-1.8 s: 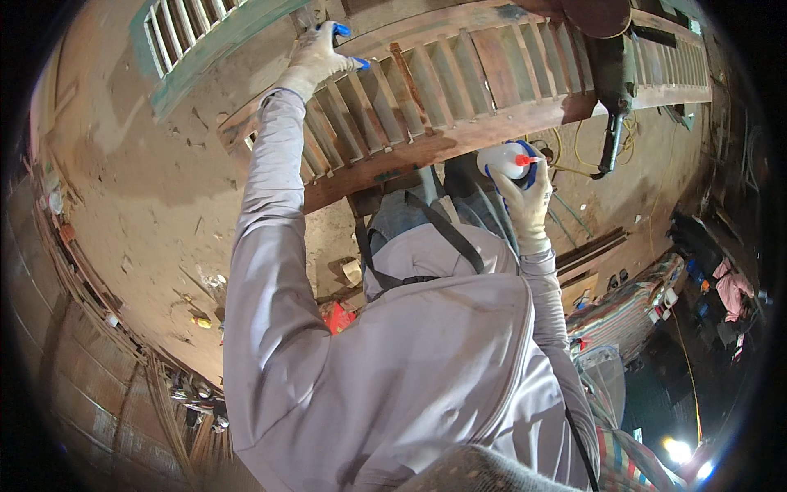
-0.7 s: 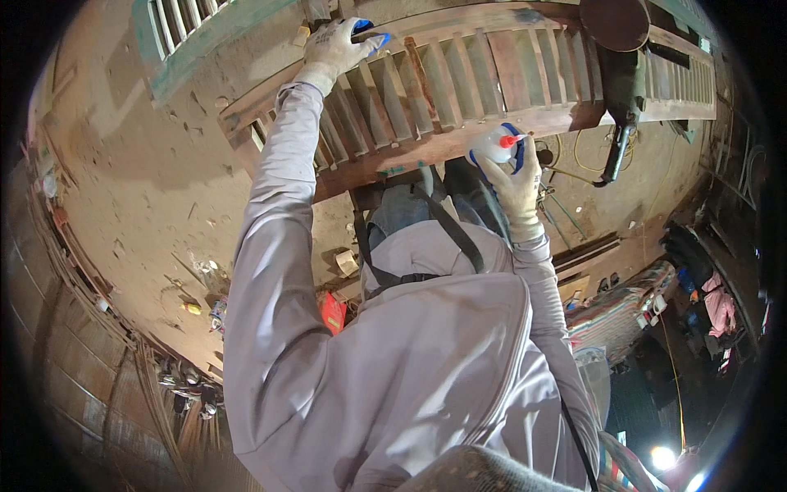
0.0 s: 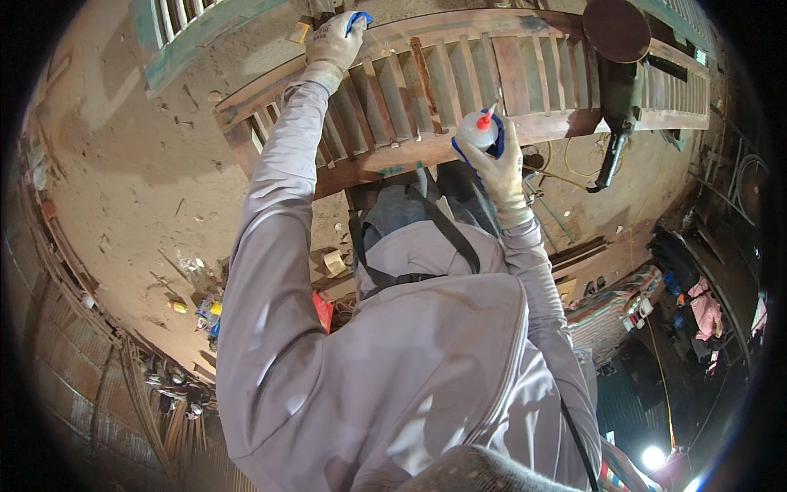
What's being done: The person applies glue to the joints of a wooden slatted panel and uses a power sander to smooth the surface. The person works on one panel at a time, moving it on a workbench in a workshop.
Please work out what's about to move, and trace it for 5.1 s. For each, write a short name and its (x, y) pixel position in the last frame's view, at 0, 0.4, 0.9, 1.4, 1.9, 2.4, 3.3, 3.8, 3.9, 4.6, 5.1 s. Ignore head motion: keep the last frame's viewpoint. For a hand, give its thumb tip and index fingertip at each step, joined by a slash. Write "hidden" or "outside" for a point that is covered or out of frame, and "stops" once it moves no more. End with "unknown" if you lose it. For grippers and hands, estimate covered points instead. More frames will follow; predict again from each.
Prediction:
white glue bottle with red nozzle: (478, 132) (469, 122) (466, 119) (465, 111) (444, 95) (433, 85) (432, 80) (459, 96) (461, 114) (498, 166) (490, 153)
left hand: (365, 19)/(358, 15) (393, 54)/(365, 8) (392, 40)/(368, 12) (386, 44)/(374, 17) (364, 20)/(352, 12) (350, 15)/(343, 16) (345, 10)/(339, 4) (345, 10)/(334, 11) (347, 8)/(335, 13) (380, 116)/(345, 91) (364, 104)/(348, 106)
right hand: (458, 141)/(483, 117) (448, 136)/(473, 111) (445, 131)/(470, 107) (443, 122)/(467, 100) (428, 108)/(455, 77) (416, 99)/(443, 72) (412, 92)/(442, 66) (438, 109)/(466, 80) (442, 129)/(469, 99) (481, 178)/(502, 149) (476, 166)/(494, 137)

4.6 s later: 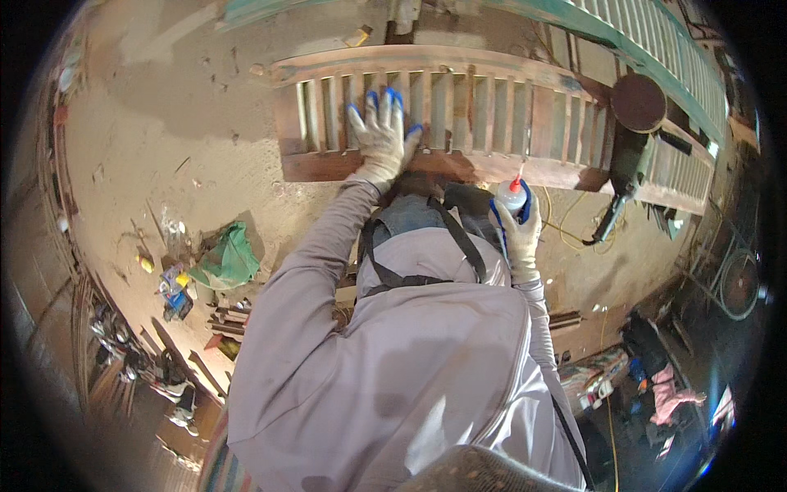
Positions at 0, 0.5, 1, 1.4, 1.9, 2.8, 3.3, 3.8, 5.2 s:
white glue bottle with red nozzle: (512, 197) (508, 182) (528, 208) (525, 220) (523, 213) (515, 206) (486, 134) (467, 113) (439, 68)
left hand: (418, 126)/(396, 93) (410, 108)/(396, 106) outside outside (429, 35)/(416, 19) (439, 60)/(419, 41) (427, 35)/(419, 28) (425, 34)/(414, 38) (411, 30)/(404, 29)
right hand: (495, 203)/(518, 183) (493, 190)/(514, 170) (514, 211)/(537, 199) (512, 221)/(536, 212) (509, 215)/(533, 204) (501, 207)/(525, 194) (470, 140)/(499, 123) (452, 115)/(480, 107) (432, 78)/(454, 54)

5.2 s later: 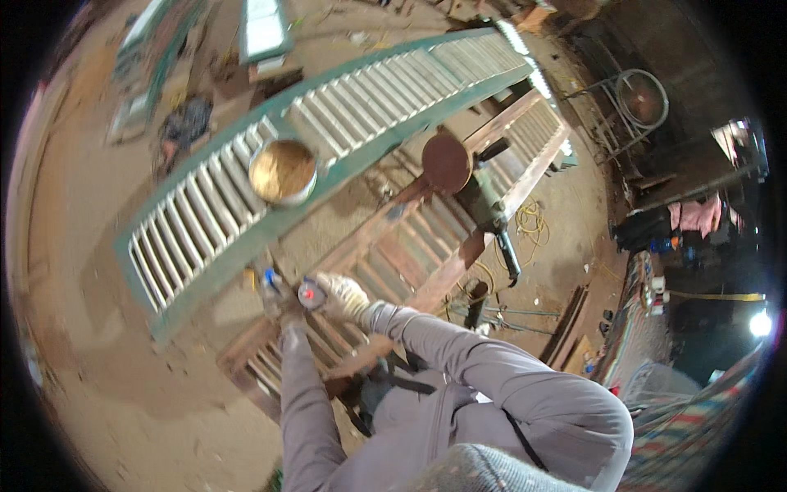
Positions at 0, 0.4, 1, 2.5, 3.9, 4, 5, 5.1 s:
white glue bottle with red nozzle: (312, 295) (285, 208) (284, 157) stops
left hand: (275, 274)/(271, 272) (279, 271)/(273, 274) (286, 268)/(274, 271) (422, 330)/(424, 310) (454, 360)/(420, 321) (455, 362)/(425, 322) (466, 351)/(450, 309) (465, 348)/(451, 308)
right hand: (314, 307)/(312, 277) (278, 231)/(289, 188) (318, 272)/(327, 237) (465, 350)/(450, 342) (471, 366)/(439, 376) (466, 366)/(437, 375) (475, 342)/(470, 359) (478, 341)/(472, 358)

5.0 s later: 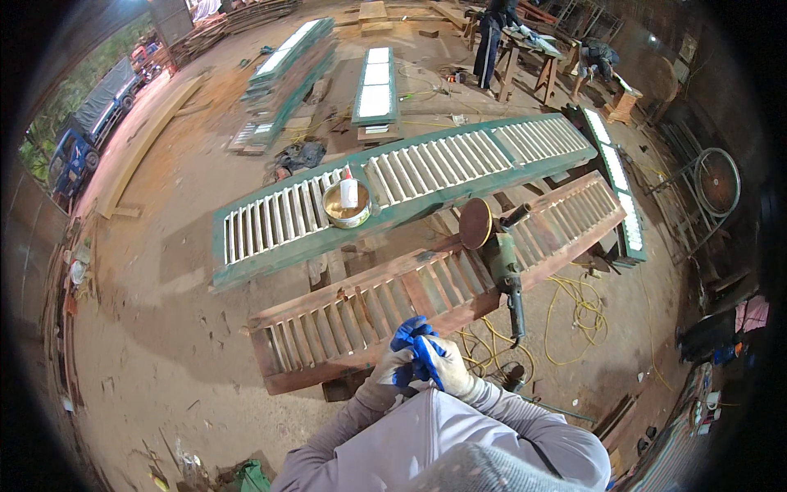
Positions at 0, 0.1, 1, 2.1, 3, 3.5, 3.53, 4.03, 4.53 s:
left hand: (413, 351)/(420, 320) (413, 347)/(420, 319) (403, 345)/(408, 329) (406, 348)/(431, 336) (413, 352)/(424, 333) (419, 343)/(436, 330) (420, 342)/(436, 329) (411, 347)/(423, 331) (403, 345)/(421, 330)
right hand: (419, 341)/(413, 358) (420, 340)/(414, 357) (404, 354)/(400, 331) (403, 361)/(421, 361) (410, 356)/(403, 352) (423, 348)/(421, 348) (423, 348)/(422, 348) (410, 357)/(405, 347) (399, 352)/(402, 349)

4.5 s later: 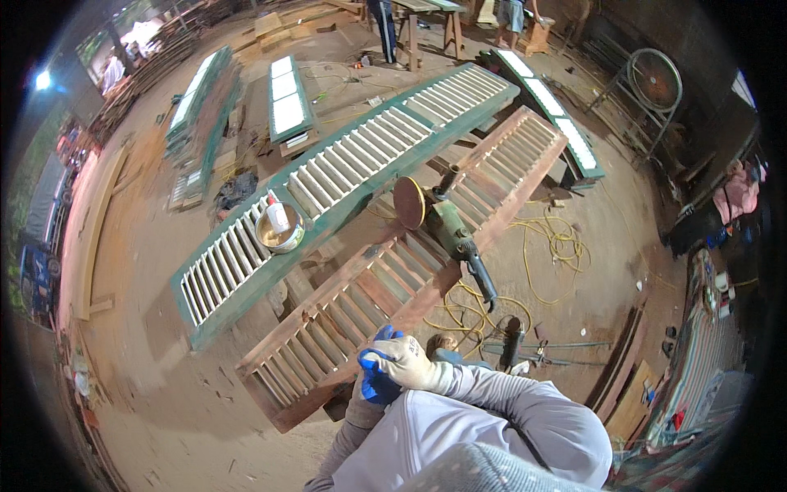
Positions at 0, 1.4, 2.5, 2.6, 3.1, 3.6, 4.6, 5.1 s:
left hand: (369, 352)/(384, 329) (373, 366)/(369, 351) (337, 352)/(338, 342) (324, 346)/(321, 336) (336, 342)/(345, 330) (339, 359)/(344, 332) (366, 368)/(377, 344) (426, 394)/(429, 355)
right hand: (365, 362)/(369, 357) (378, 349)/(353, 373) (347, 370)/(353, 373) (347, 385)/(346, 382) (343, 373)/(347, 361) (339, 367)/(339, 357) (365, 380)/(363, 372) (432, 390)/(420, 388)

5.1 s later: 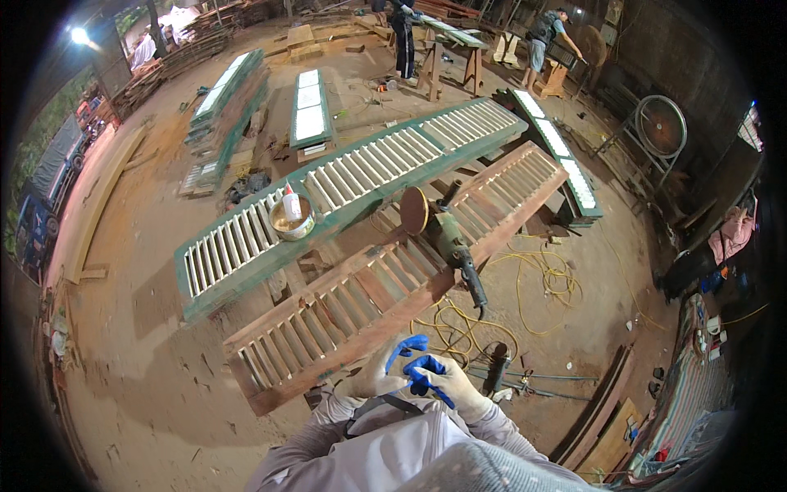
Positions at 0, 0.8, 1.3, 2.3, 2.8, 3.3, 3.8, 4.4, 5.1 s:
left hand: (411, 378)/(418, 339) (468, 416)/(465, 374) (491, 404)/(508, 364) (453, 401)/(468, 363) (447, 405)/(462, 362) (448, 398)/(456, 363) (450, 402)/(460, 370) (444, 401)/(453, 364) (440, 398)/(446, 363)
right hand: (418, 370)/(406, 370) (464, 412)/(460, 413) (504, 389)/(489, 397) (460, 388)/(431, 399) (455, 397)/(439, 404) (451, 392)/(436, 399) (462, 384)/(438, 394) (445, 390)/(439, 405) (436, 384)/(435, 401)

